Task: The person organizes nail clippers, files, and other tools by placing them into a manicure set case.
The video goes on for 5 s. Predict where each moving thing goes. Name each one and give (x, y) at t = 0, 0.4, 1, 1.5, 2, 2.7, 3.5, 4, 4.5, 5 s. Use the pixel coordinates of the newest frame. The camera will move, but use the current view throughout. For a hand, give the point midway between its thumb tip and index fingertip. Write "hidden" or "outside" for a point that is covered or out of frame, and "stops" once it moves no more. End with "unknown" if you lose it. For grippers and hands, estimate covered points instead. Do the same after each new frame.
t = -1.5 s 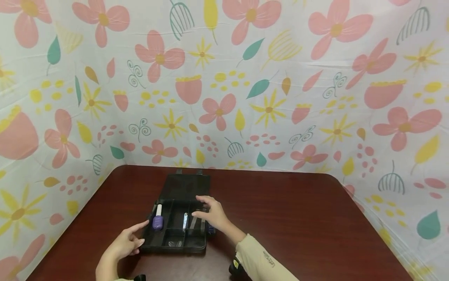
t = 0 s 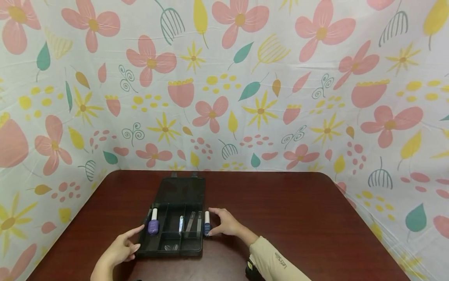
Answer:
dark blue nail polish bottle with white cap: (207, 225) (207, 225) (207, 225) (208, 224) (209, 226) (208, 227) (209, 220) (209, 218) (205, 213) (193, 216)
right hand: (216, 220) (214, 222) (213, 221) (214, 220) (216, 217) (216, 214) (218, 207) (219, 206) (216, 201) (204, 203)

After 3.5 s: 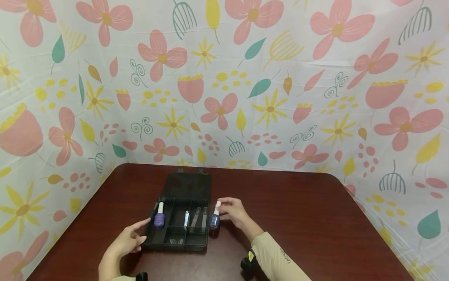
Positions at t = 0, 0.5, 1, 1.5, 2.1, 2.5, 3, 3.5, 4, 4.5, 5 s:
dark blue nail polish bottle with white cap: (215, 217) (215, 215) (212, 210) (200, 212) (187, 213) (180, 213) (173, 216) (167, 217) (165, 219) (154, 229) (161, 227)
right hand: (224, 205) (225, 203) (222, 198) (210, 200) (196, 203) (188, 206) (181, 208) (176, 209) (172, 210) (169, 216) (173, 214)

